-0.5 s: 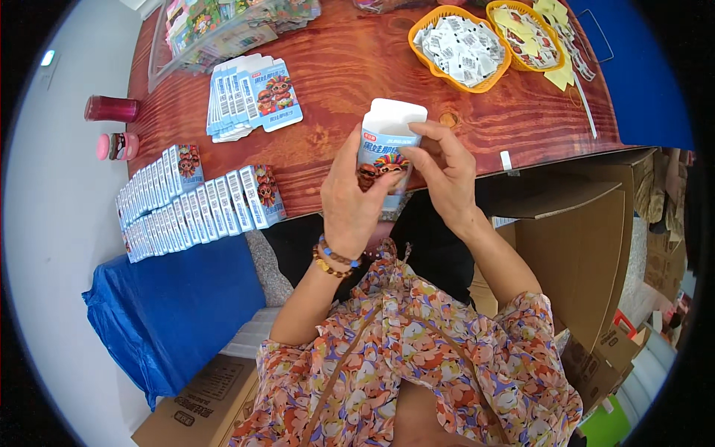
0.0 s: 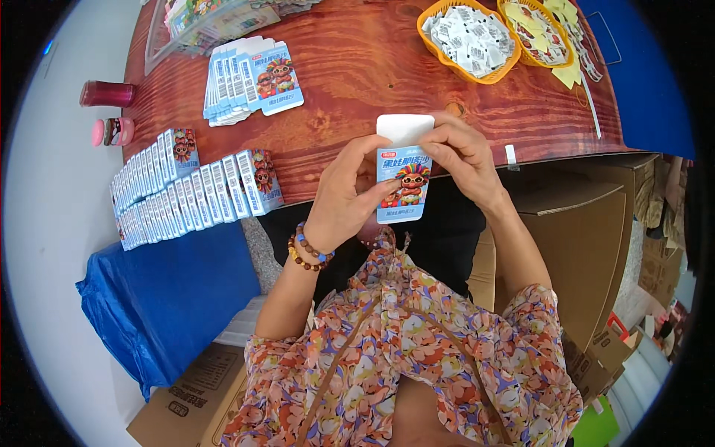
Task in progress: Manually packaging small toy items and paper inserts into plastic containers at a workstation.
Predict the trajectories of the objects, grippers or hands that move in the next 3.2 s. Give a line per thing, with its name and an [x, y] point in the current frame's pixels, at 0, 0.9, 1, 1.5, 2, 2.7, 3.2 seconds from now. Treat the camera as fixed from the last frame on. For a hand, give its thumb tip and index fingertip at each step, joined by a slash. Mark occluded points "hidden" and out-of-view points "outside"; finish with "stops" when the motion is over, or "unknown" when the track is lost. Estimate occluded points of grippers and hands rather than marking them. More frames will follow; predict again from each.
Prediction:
small blue printed carton: [403, 182] [408, 191] [408, 192] [406, 186] [409, 191] [411, 192] [416, 193]
left hand: [393, 181]/[382, 137] [401, 191]/[377, 144] [401, 193]/[377, 144] [399, 186]/[385, 137] [402, 193]/[395, 144] [404, 191]/[395, 147] [401, 184]/[397, 149]
right hand: [427, 149]/[417, 139] [421, 147]/[406, 141] [420, 149]/[406, 143] [424, 158]/[407, 133] [437, 152]/[417, 141] [429, 171]/[416, 141] [433, 157]/[425, 146]

